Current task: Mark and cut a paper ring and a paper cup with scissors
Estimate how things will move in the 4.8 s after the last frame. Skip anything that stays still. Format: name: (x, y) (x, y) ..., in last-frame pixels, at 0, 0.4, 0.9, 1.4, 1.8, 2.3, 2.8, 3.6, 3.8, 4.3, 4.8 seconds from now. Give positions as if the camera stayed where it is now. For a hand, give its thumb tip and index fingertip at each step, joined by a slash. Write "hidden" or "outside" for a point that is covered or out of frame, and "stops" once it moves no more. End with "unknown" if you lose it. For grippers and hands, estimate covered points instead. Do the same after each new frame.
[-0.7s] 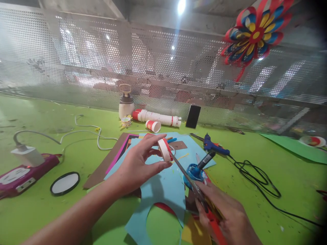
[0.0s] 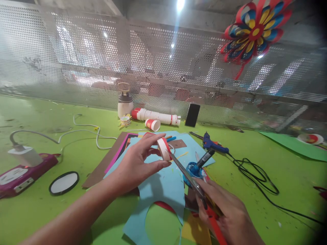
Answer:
right hand: (202, 201)/(193, 182) (203, 199)/(193, 181) (202, 199)/(193, 182) (202, 199)/(192, 181) (203, 199)/(192, 183) (203, 200)/(191, 184) (202, 200)/(189, 186) (201, 199)/(190, 186) (202, 200)/(189, 186) (202, 200)/(189, 186) (201, 197)/(190, 189)

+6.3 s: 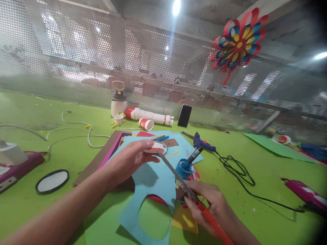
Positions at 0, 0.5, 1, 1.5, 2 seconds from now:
left hand: (155, 142)/(162, 150) (149, 135)/(159, 146) (149, 133)/(162, 143) (150, 132)/(160, 143) (151, 132)/(159, 143)
right hand: (188, 198)/(180, 198) (189, 199)/(178, 194) (186, 212)/(180, 203) (196, 214)/(178, 196) unknown

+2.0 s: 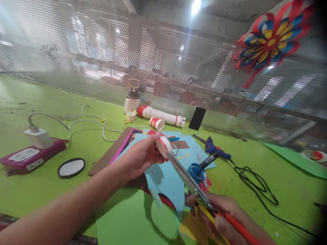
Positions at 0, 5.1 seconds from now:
left hand: (166, 132)/(173, 144) (163, 141)/(169, 154)

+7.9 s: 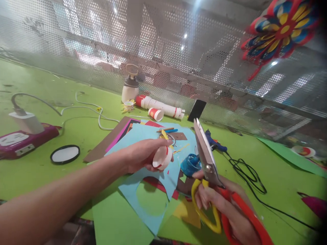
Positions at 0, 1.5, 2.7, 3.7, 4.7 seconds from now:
red and white paper cup base: (162, 158) (169, 173) (169, 140) (159, 131) (159, 135)
scissors with red and yellow handles: hidden (192, 164) (203, 172) (192, 171) (192, 172)
left hand: (174, 142)/(172, 161) (177, 160)/(176, 170) (166, 137)/(177, 140) (158, 120)/(165, 118) (161, 124)/(166, 124)

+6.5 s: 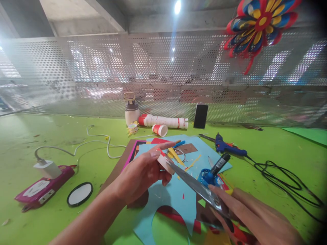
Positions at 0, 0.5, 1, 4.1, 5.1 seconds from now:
scissors with red and yellow handles: hidden hidden (214, 201) (215, 202) (241, 184)
left hand: (161, 152)/(176, 142) (161, 151)/(177, 144) (161, 150)/(176, 144) (163, 152)/(176, 144) (156, 159)/(173, 148)

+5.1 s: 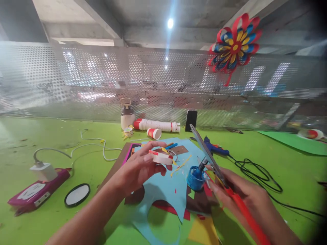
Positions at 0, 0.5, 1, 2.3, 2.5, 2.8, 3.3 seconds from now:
red and white paper cup base: (161, 158) (162, 170) (173, 180) (177, 173) (175, 168) (169, 159) (159, 147)
scissors with red and yellow handles: (219, 174) (220, 179) (206, 164) (198, 161) (201, 157) (205, 163) (190, 184)
left hand: (153, 154)/(167, 146) (154, 182)/(172, 148) (170, 206)/(180, 160) (172, 167)/(180, 173) (171, 164)/(177, 171) (166, 156)/(172, 160) (157, 146)/(162, 145)
right hand: (210, 182)/(206, 173) (210, 190)/(204, 174) (197, 175)/(188, 164) (184, 168)/(185, 158) (188, 163)/(187, 156) (194, 166)/(190, 159) (187, 195)/(178, 188)

